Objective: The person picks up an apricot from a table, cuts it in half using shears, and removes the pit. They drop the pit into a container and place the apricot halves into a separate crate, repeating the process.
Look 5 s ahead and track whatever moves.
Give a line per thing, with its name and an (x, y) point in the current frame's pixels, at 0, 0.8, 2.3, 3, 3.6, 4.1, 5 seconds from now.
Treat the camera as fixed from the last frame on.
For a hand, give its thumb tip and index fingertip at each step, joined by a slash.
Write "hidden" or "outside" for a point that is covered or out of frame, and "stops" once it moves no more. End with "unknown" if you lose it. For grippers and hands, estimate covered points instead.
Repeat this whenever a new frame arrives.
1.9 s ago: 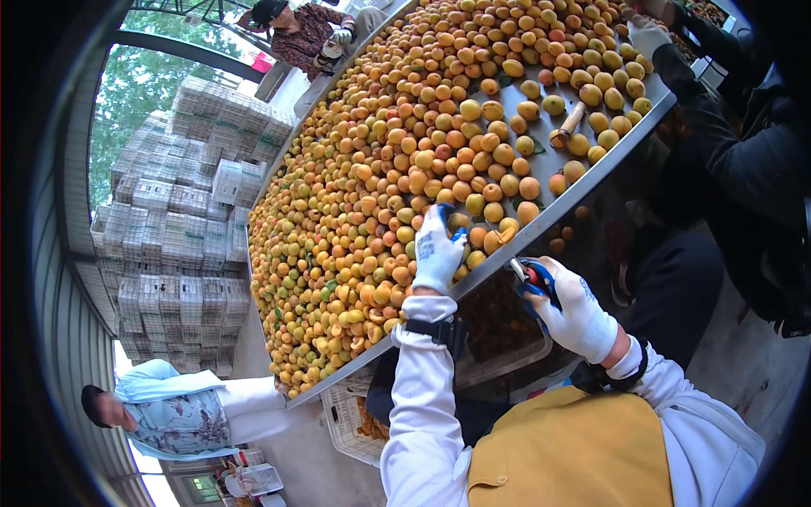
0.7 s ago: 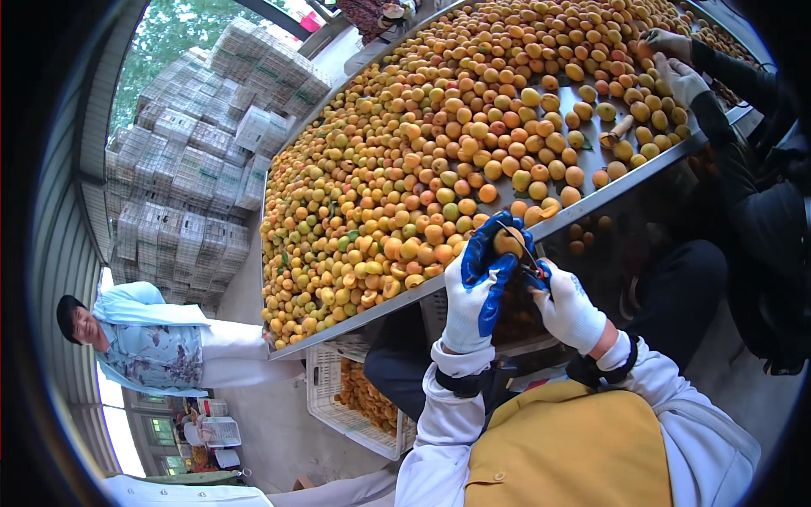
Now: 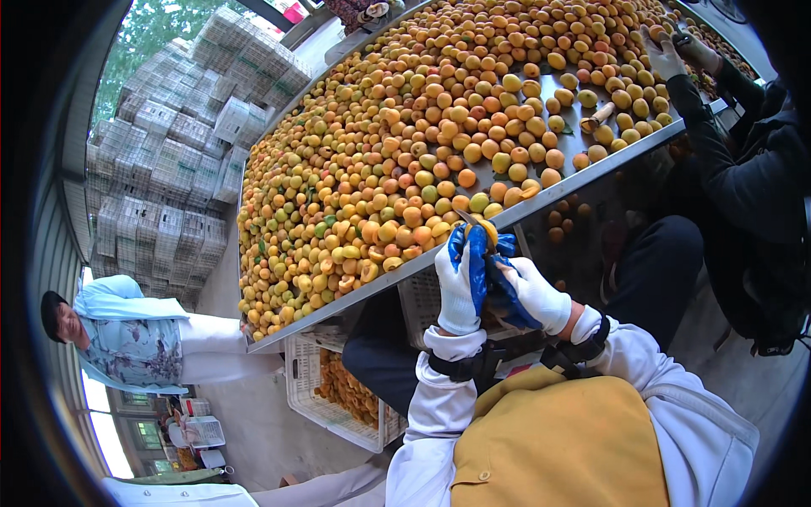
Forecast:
curved-blade shears with red handle: (487, 246) (497, 237) (326, 282) (512, 200) (538, 186) (487, 227) (487, 247)
yellow-orange apricot: (484, 234) (497, 276) (418, 260) (470, 273) (456, 270) (443, 267) (291, 360)
left hand: (477, 232)/(490, 233) (506, 281)/(495, 266) (415, 274)/(415, 256) (455, 269)/(465, 258) (482, 263)/(471, 251) (420, 260)/(445, 246) (288, 356)/(285, 347)
right hand: (492, 263)/(481, 277) (500, 255)/(494, 268) (332, 302)/(331, 292) (473, 206)/(472, 224) (510, 182)/(508, 212) (469, 241)/(470, 236) (475, 272)/(472, 255)

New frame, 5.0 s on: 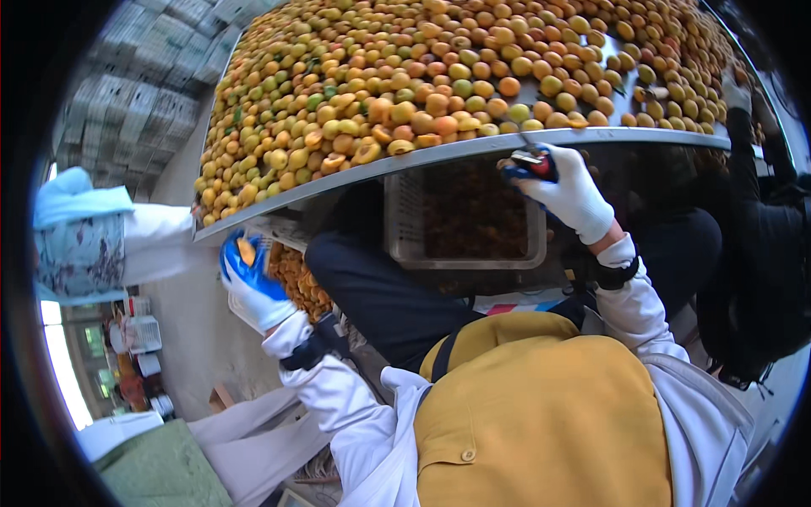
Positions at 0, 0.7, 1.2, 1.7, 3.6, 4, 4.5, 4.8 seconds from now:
curved-blade shears with red handle: (533, 157) (605, 140) (684, 160) (662, 153) (518, 177) (530, 180) (516, 174) (499, 168)
orange apricot: hidden hidden hidden hidden (485, 134) (497, 142) (502, 153) (496, 160)
left hand: (243, 244)/(240, 233) (493, 205)/(486, 196) (477, 251)/(483, 230) (486, 239)/(488, 221) (483, 141)/(467, 101) (504, 163)/(453, 92) (517, 162)/(507, 141) (492, 166)/(495, 154)
right hand: (513, 179)/(511, 161) (584, 156)/(590, 149) (658, 158)/(655, 162) (632, 154)/(633, 150) (516, 200)/(519, 186) (524, 200)/(526, 190) (506, 196)/(504, 182) (498, 193)/(493, 203)

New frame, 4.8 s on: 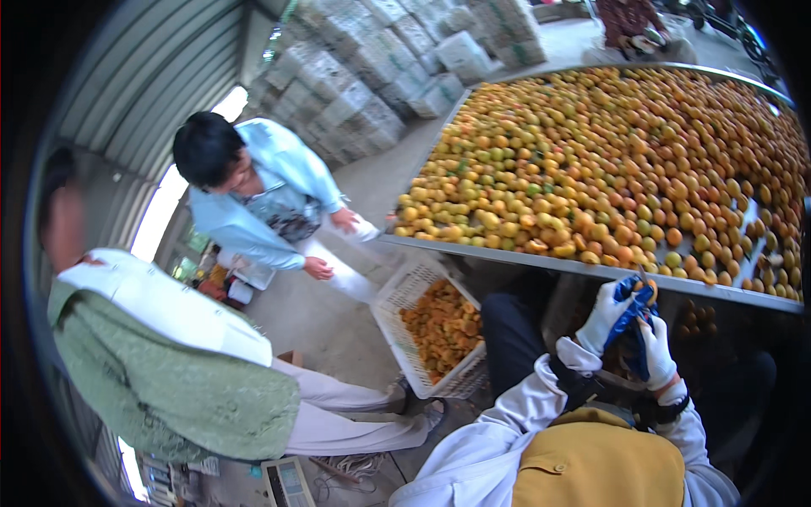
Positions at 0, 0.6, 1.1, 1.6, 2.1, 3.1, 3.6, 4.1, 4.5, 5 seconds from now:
curved-blade shears with red handle: (646, 298) (650, 292) (660, 296) (650, 309) (722, 301) (685, 306) (729, 309) (742, 323) (739, 323) (733, 316)
orange apricot: (648, 290) (639, 319) (629, 316) (620, 312) (646, 334) (627, 293) (436, 264) hidden hidden hidden
bright orange apricot: (674, 237) (674, 237) (674, 237) (674, 237) (674, 237) (674, 237) (674, 237) (674, 237) (674, 237) (656, 234)
left hand: (644, 294)/(648, 286) (645, 330)/(644, 303) (617, 294)/(625, 280) (610, 293)/(633, 292) (646, 317)/(652, 330) (639, 293)/(632, 292) (446, 263)/(446, 259) (439, 270)/(421, 253) (660, 239)/(660, 220) (669, 246)/(672, 231)
right hand: (638, 317)/(633, 323) (651, 306)/(643, 299) (647, 311)/(650, 298) (635, 317)/(648, 302) (708, 290)/(697, 299) (673, 296)/(663, 302) (716, 300)/(704, 302) (730, 314)/(720, 312) stops

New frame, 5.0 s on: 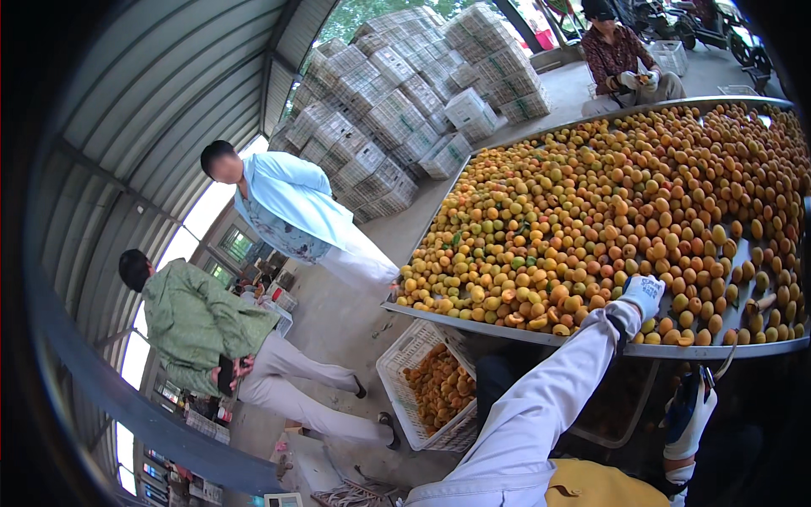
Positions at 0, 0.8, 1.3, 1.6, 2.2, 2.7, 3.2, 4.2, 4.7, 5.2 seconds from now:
curved-blade shears with red handle: (713, 375) (632, 367) (596, 368) (630, 367) (653, 348) (660, 349) (661, 357) (669, 363) (677, 366) (670, 368)
bright orange apricot: (626, 304) (567, 310) (568, 333) (612, 346) (631, 346) (628, 352) (620, 359) (604, 371) (475, 359) hidden
left hand: (653, 306)/(658, 290) (569, 325)/(570, 297) (566, 347)/(573, 315) (603, 360)/(612, 335) (639, 355)/(639, 349) (633, 367)/(624, 346) (633, 353)/(638, 351) (592, 353)/(613, 357) (466, 340)/(488, 341) (407, 362)/(413, 368)
right hand: (701, 377)/(696, 373) (621, 380)/(629, 363) (592, 389)/(597, 373) (620, 381)/(623, 360) (643, 379)/(642, 367) (658, 363)/(652, 350) (645, 373)/(644, 363) (652, 369)/(652, 369) (663, 370)/(659, 371) (655, 372)/(654, 373)

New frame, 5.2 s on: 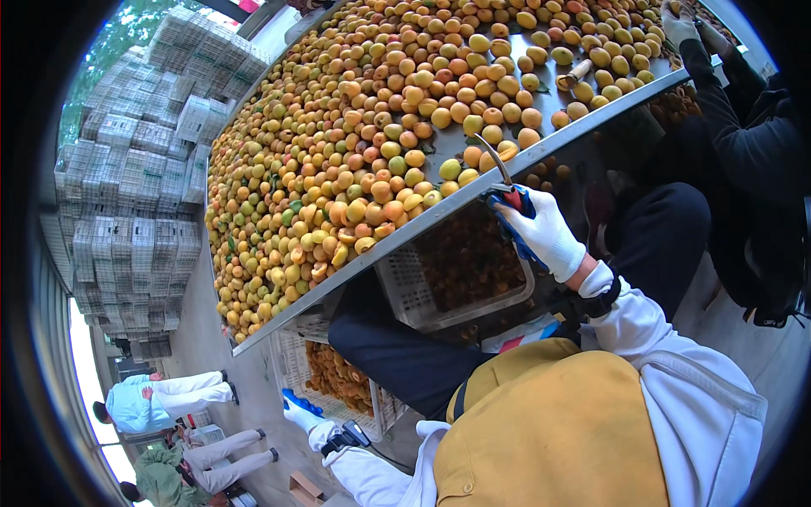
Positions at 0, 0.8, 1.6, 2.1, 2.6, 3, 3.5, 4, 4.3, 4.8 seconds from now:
curved-blade shears with red handle: (508, 190) (506, 203) (516, 203) (501, 224) (502, 205) (484, 200) (504, 185) (518, 189) (515, 191) (469, 248)
pale orange apricot: hidden hidden (446, 153) (456, 187) (483, 181) (487, 194) (499, 222) (519, 236) (480, 229) (449, 253)
left hand: (284, 388)/(295, 387) (415, 153)/(400, 135) (440, 159)/(442, 134) (453, 202)/(438, 145) (484, 184)/(487, 166) (468, 191)/(481, 189) (507, 234)/(493, 205) (512, 220)/(509, 209) (465, 219)/(466, 208) (429, 248)/(453, 234)
right hand: (493, 205)/(494, 207) (501, 223)/(505, 202) (512, 225)/(510, 208) (501, 250)/(502, 234) (492, 230)/(490, 219) (487, 231)/(479, 244) (508, 203)/(493, 215) (515, 206)/(501, 219) (501, 220)/(489, 211) (467, 268)/(461, 237)

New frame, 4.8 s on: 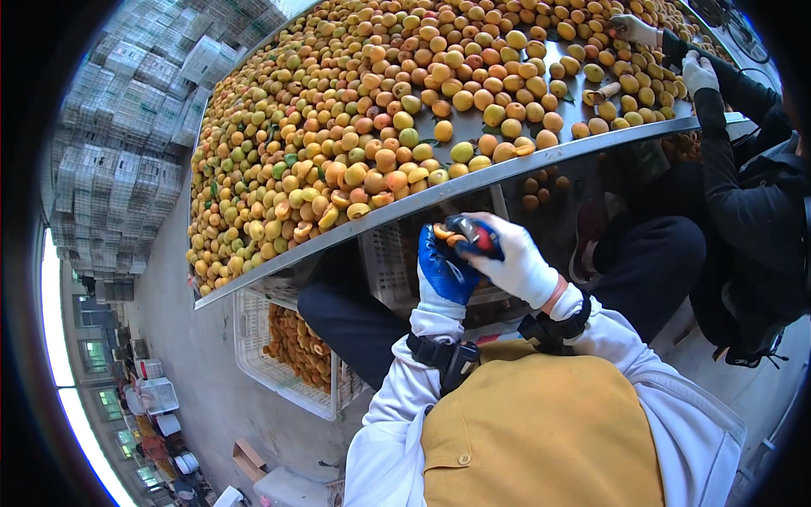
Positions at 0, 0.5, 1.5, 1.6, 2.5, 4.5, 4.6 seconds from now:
curved-blade shears with red handle: (474, 233) (593, 184) (573, 185) (577, 183) (681, 190) (599, 136) (603, 125)
pale orange apricot: (447, 236) (498, 247) (509, 254) (508, 259) hidden hidden hidden
left hand: (429, 227)/(455, 218) (508, 241)/(509, 228) (515, 254)/(511, 234) (515, 260)/(511, 239) (447, 233)/(444, 233) (276, 268)/(254, 244) (290, 248)/(267, 222)
right hand: (468, 253)/(469, 221) (570, 171)/(561, 196) (565, 169)/(565, 197) (567, 167)/(567, 197) (676, 188)/(669, 207) (597, 166)/(589, 162) (596, 151)/(588, 148)

